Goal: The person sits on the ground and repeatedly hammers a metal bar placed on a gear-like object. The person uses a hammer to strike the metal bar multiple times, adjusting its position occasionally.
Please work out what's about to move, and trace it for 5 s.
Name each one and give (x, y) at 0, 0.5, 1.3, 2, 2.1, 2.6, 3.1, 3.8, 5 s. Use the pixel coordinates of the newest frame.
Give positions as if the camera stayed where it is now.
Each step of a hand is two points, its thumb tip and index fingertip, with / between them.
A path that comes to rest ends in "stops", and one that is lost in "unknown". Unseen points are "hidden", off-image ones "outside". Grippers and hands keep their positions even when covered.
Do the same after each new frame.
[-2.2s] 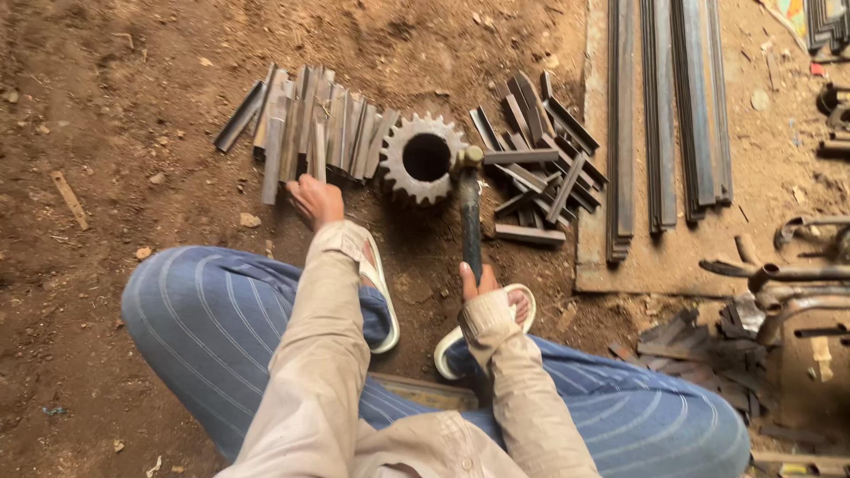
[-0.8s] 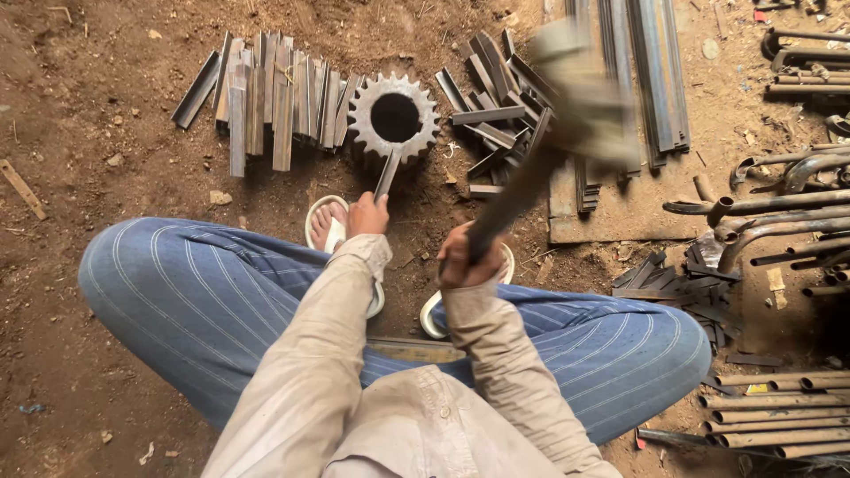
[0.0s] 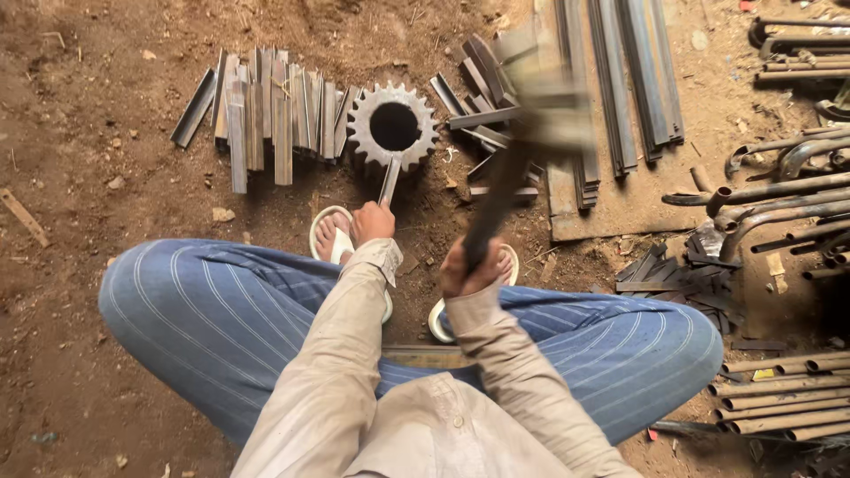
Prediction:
ball-peen hammer: (511, 166) (568, 115) (491, 124) (432, 190) (436, 195) (455, 176) (414, 190) (443, 144) (444, 193)
short angle-iron bar: (389, 185) (386, 182) (377, 179) (370, 109) (371, 100) (375, 171) (387, 181) (379, 177) (387, 181)
left hand: (384, 198)/(377, 212) (379, 193)/(374, 207) (375, 187)/(381, 208) (375, 132)/(374, 141) (325, 116)/(343, 85) (396, 182)/(389, 189) (400, 203)/(387, 214) (387, 195)/(380, 204) (398, 213)/(371, 200)
right hand: (450, 245)/(460, 238) (497, 240)/(503, 224) (455, 247)/(462, 240) (436, 255)/(441, 260) (437, 255)/(442, 261) (449, 250)/(447, 256) (430, 254)/(441, 251) (432, 235)/(447, 231) (451, 253)/(462, 255)

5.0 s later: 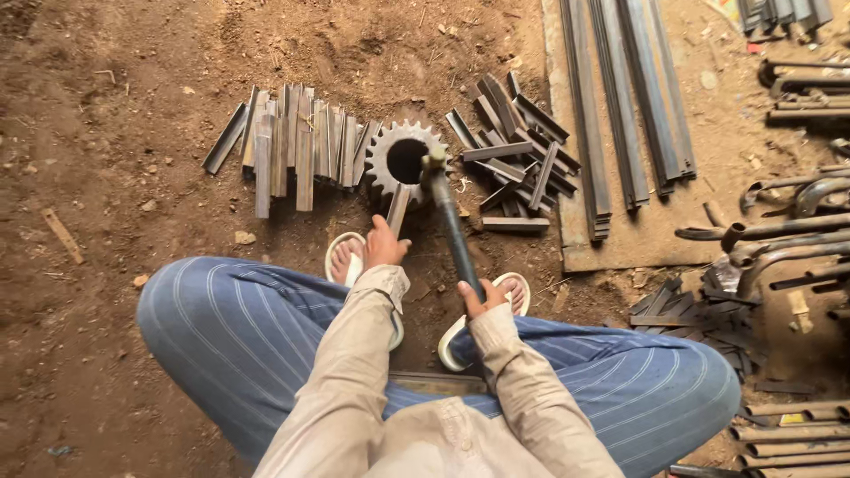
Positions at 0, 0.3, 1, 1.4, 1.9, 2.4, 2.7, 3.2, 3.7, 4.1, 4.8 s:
ball-peen hammer: (452, 226) (448, 226) (468, 226) (467, 225) (473, 212) (466, 215) (532, 158) (471, 204) (453, 221) stops
short angle-iron bar: (397, 212) (409, 159) (411, 142) (413, 146) (409, 162) (401, 171) (405, 165) (374, 159) (373, 150) (356, 151) (407, 133)
left hand: (406, 243)/(380, 230) (406, 182)/(403, 176) (413, 143)/(418, 151) (421, 152)/(422, 155) (410, 202)/(400, 187) (405, 205)/(396, 193) (402, 206)/(396, 193) (397, 198)/(391, 194) (399, 169)/(353, 155) (367, 161)/(353, 165) (408, 152)/(402, 153)
right hand: (457, 285)/(467, 287) (454, 287)/(467, 290) (471, 274)/(460, 287) (466, 274)/(464, 282) (459, 286)/(472, 286) (455, 276)/(481, 265) (475, 234)/(498, 234) (465, 266)/(486, 258) (455, 286)/(480, 269) (449, 290)/(477, 270) (449, 284)/(473, 270)

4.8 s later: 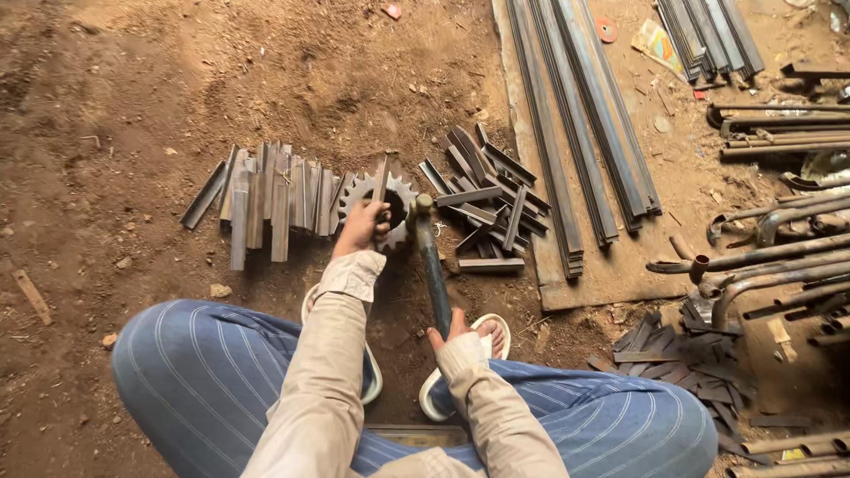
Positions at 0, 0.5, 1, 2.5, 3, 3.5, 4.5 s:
ball-peen hammer: (432, 266) (437, 266) (438, 271) (448, 233) (467, 236) (477, 230) (398, 228)
short angle-iron bar: (380, 186) (380, 197) (386, 191) (407, 213) (401, 204) (384, 212) (377, 216)
left hand: (382, 204)/(376, 205) (380, 205)/(397, 205) (391, 192)/(397, 195) (377, 234)/(376, 237) (377, 228)/(374, 227) (380, 238)/(369, 240) (375, 241)/(369, 245)
right hand: (430, 331)/(453, 315) (432, 336)/(460, 314) (437, 337)/(463, 314) (445, 296)/(455, 290) (452, 318)/(459, 305) (445, 315)/(453, 296) (411, 275)/(424, 262)

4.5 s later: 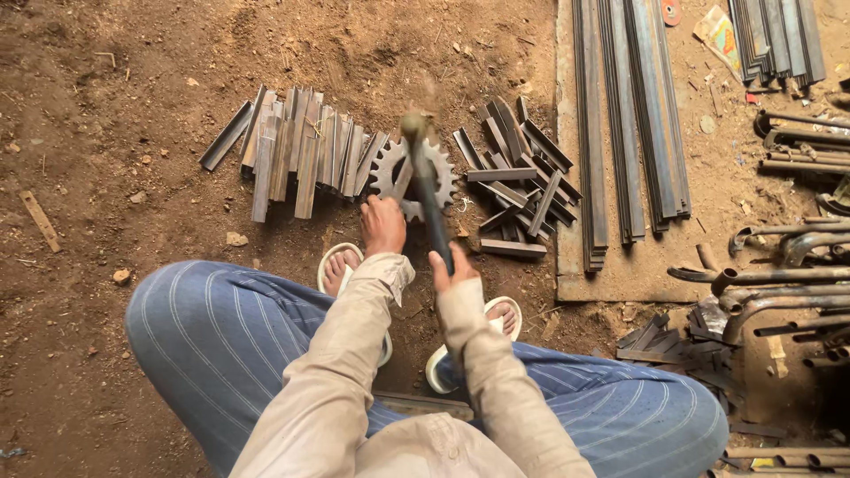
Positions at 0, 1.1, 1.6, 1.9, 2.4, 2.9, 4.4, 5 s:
ball-peen hammer: (429, 199) (453, 223) (456, 231) (482, 220) (459, 219) (438, 243) (439, 260) (420, 228)
short angle-iron bar: (402, 182) (414, 156) (411, 179) (406, 186) (410, 179) (482, 97) (485, 198) (485, 198)
short angle-iron bar: (307, 178) (307, 178) (307, 178) (307, 178) (307, 178) (307, 178) (310, 186) (373, 236)
left hand: (398, 207)/(390, 211) (418, 158)/(423, 173) (410, 205)/(404, 203) (402, 222)/(395, 207) (399, 219)/(394, 203) (445, 160)/(443, 149) (315, 198)/(306, 207) (374, 258)/(361, 244)
right hand: (437, 249)/(450, 237) (454, 277)/(460, 277) (445, 287)/(459, 291) (458, 289)/(460, 293) (447, 286)/(458, 288) (431, 290)/(450, 294) (428, 310)/(446, 302) (404, 272)/(423, 267)

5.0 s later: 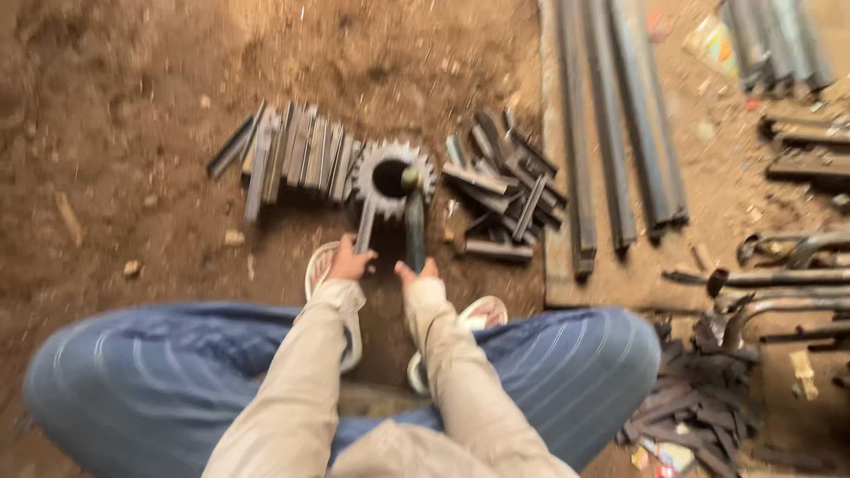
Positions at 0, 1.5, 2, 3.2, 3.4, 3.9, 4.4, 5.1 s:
ball-peen hammer: (414, 223) (492, 181) (430, 238) (445, 248) (452, 249) (444, 221) (439, 231) (408, 241)
short angle-iron bar: (364, 228) (369, 221) (373, 228) (378, 248) (382, 243) (385, 246) (380, 246) (378, 244)
left hand: (373, 253)/(361, 241) (386, 245)/(373, 248) (396, 244)/(386, 254) (386, 259)/(376, 271) (390, 258)/(378, 267) (390, 260)/(380, 270) (382, 257)/(376, 269) (381, 250)/(389, 274)
right hand: (398, 265)/(420, 262) (422, 240)/(422, 226) (421, 277)/(430, 284) (416, 306)/(419, 301) (408, 288)/(416, 278) (418, 282)/(440, 260) (424, 288)/(443, 265) (403, 288)/(416, 270)

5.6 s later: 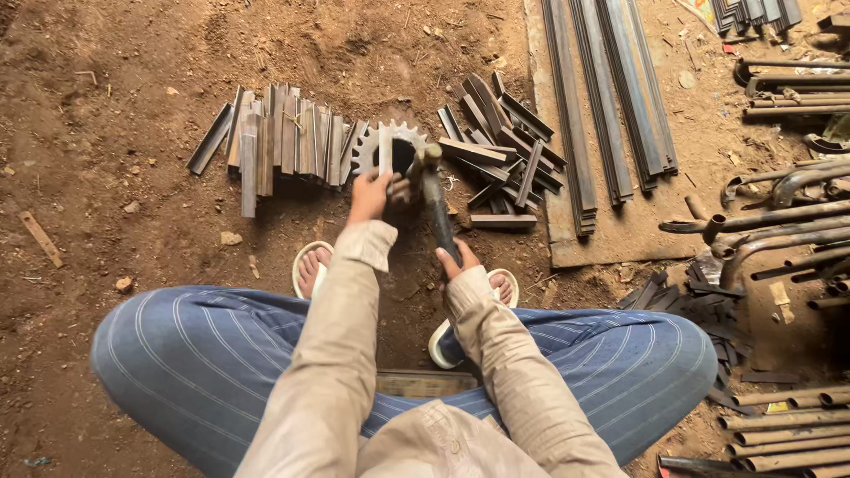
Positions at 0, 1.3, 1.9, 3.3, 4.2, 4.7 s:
left hand: (388, 175)/(392, 173) (397, 193)/(389, 178) (403, 196)/(395, 185) (398, 189)/(395, 198) (402, 166)/(402, 164) (394, 155)/(402, 153)
right hand: (439, 257)/(448, 248) (439, 259)/(449, 256) (433, 248)/(442, 257) (447, 256)/(459, 261) stops

